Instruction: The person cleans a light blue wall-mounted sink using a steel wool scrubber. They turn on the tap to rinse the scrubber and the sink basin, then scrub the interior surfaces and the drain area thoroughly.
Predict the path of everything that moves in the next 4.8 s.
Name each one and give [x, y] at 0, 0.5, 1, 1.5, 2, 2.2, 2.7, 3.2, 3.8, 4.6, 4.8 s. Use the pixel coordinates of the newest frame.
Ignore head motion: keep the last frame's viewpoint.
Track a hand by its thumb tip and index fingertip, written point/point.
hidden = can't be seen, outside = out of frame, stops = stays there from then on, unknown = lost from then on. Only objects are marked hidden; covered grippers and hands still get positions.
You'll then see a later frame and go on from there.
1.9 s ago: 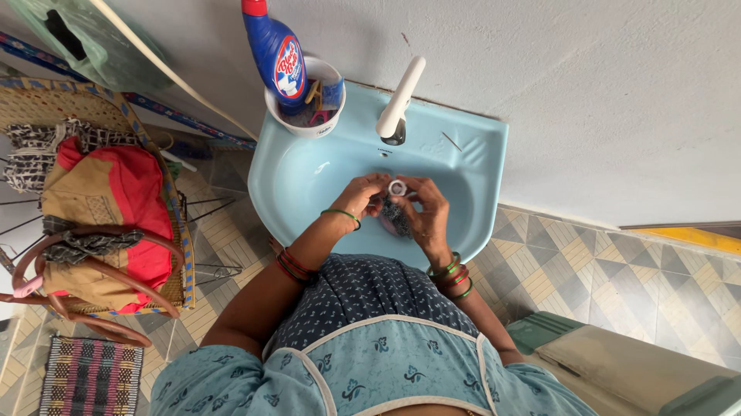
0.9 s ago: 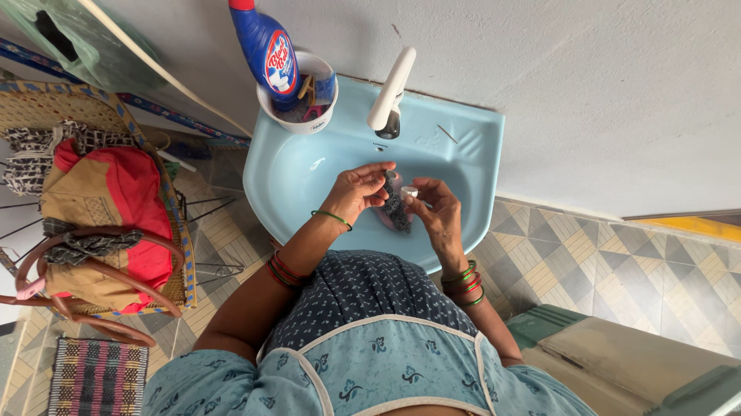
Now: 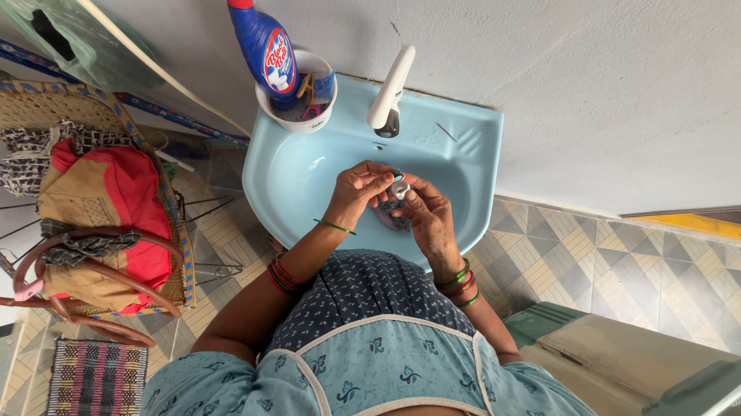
left hand: [391, 177]/[392, 177] [389, 177]/[395, 168] [381, 170]/[393, 173] [384, 178]/[388, 167] [385, 176]/[389, 170] [384, 175]/[389, 170] [381, 179]/[389, 171] [389, 192]/[393, 181] [402, 193]/[397, 185] [393, 186]/[393, 176] [390, 193]/[396, 179]
right hand: [409, 192]/[401, 178] [410, 193]/[406, 178] [409, 192]/[404, 176] [398, 201]/[407, 175] [401, 197]/[406, 174] [401, 197]/[405, 176] [408, 193]/[405, 178] [420, 184]/[417, 180] [409, 188]/[399, 186] stops

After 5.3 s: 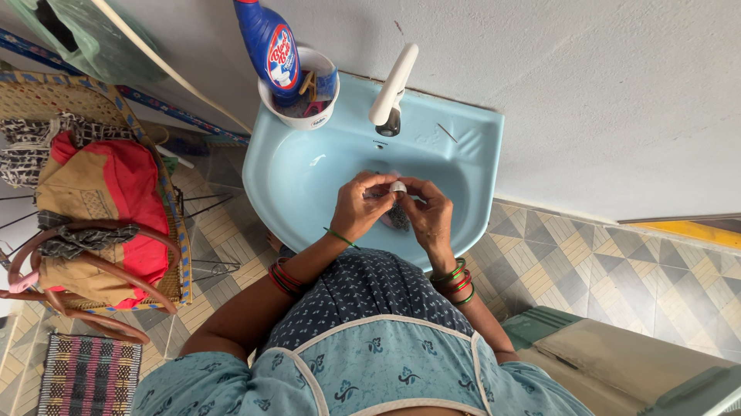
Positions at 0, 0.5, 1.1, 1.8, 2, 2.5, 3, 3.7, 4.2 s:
left hand: [397, 194]/[396, 177] [389, 193]/[393, 177] [391, 188]/[393, 174] [396, 187]/[397, 172] [401, 191]/[398, 172] [401, 194]/[392, 163] [404, 202]/[407, 180] [392, 188]/[400, 182] [381, 182]/[391, 189]
right hand: [398, 193]/[401, 179] [395, 194]/[399, 183] [396, 190]/[397, 177] [402, 192]/[406, 177] [401, 192]/[406, 178] [399, 189]/[402, 174] [404, 196]/[408, 186] [394, 197]/[402, 186] [384, 204]/[392, 185]

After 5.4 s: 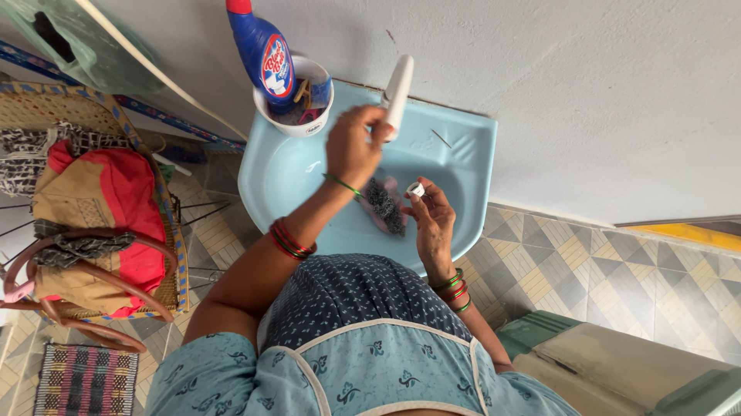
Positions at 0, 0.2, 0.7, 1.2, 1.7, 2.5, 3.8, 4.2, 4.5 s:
white tap aerator cap: [415, 191] [411, 186] [403, 146] hidden hidden hidden hidden hidden hidden
left hand: [392, 123]/[386, 116] [410, 132]/[398, 126] [430, 57]/[426, 27] [414, 63]/[426, 68] stops
right hand: [414, 196]/[417, 180] [413, 193]/[415, 177] [406, 156]/[405, 136] [403, 136]/[389, 124] [402, 121]/[387, 134] [402, 136]/[386, 120] [448, 135]/[380, 118] [451, 138]/[384, 119] [413, 138]/[382, 122]

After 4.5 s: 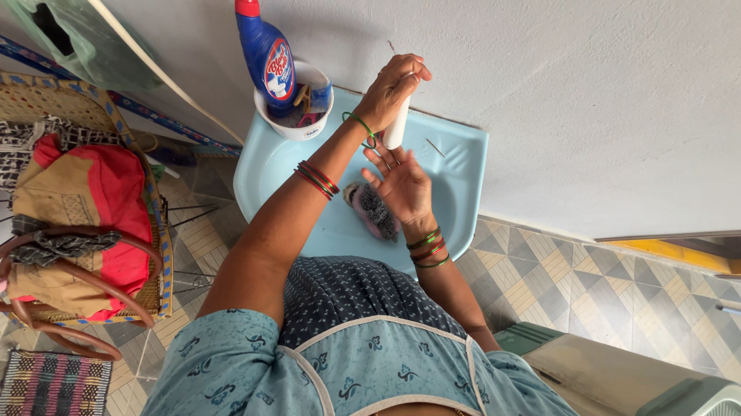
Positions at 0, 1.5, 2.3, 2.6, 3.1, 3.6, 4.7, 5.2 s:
white curved tap spout: [401, 110] [401, 114] [401, 113] [401, 114] [400, 113] [397, 112] [399, 109] [409, 88]
thin toothpick-like stick: [434, 148] [434, 148] [434, 148] [434, 148] [434, 148] [434, 148] [417, 168] [411, 165]
left hand: [412, 80]/[424, 82] [413, 84]/[425, 86] [414, 84]/[423, 88] [413, 84]/[422, 87] [413, 83]/[419, 88] [411, 79]/[417, 85] [415, 80]/[418, 61] [404, 101]/[410, 54]
right hand: [414, 150]/[383, 135] [409, 140]/[381, 144] [410, 137]/[381, 143] [409, 137]/[382, 145] [411, 137]/[378, 141] [411, 162]/[409, 155] [418, 176]/[421, 162] [409, 173]/[409, 166]

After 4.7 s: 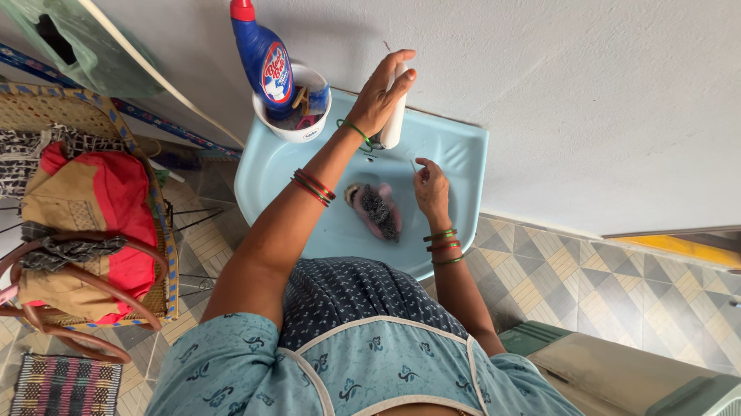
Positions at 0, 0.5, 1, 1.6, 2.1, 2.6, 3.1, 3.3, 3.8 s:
white curved tap spout: [395, 107] [404, 85] [392, 71] [385, 63] stops
thin toothpick-like stick: [413, 166] [406, 163] [401, 118] [380, 114] [381, 115] [379, 115] [381, 117] [391, 99] [390, 101]
left hand: [410, 77]/[412, 58] [400, 98]/[404, 51] [393, 85]/[394, 55] [391, 66]/[387, 52] stops
right hand: [416, 173]/[419, 160] [408, 171]/[407, 164] [405, 126]/[405, 120] [387, 124]/[387, 119] [387, 119]/[389, 117] [387, 123]/[388, 122] [388, 120]/[390, 118] [395, 107]/[399, 109] [397, 107]/[401, 107]

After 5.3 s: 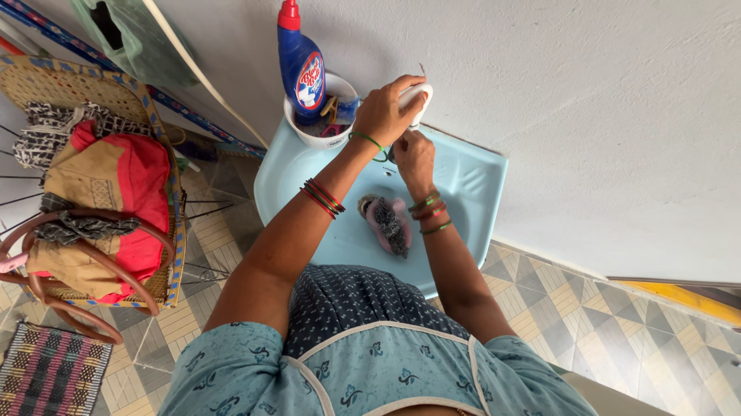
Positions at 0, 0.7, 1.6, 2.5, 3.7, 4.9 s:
white curved tap spout: [421, 90] [423, 90] [420, 89] [421, 90] [421, 93] [400, 120]
left hand: [424, 97]/[422, 82] [425, 97]/[423, 81] [423, 95]/[421, 81] [423, 97]/[421, 82] [424, 98]/[421, 84] [364, 136]/[368, 145]
right hand: [397, 137]/[401, 139] [408, 143]/[411, 144] [417, 142]/[419, 139] [415, 139]/[418, 140] [410, 141]/[411, 141] [422, 210]/[421, 203]

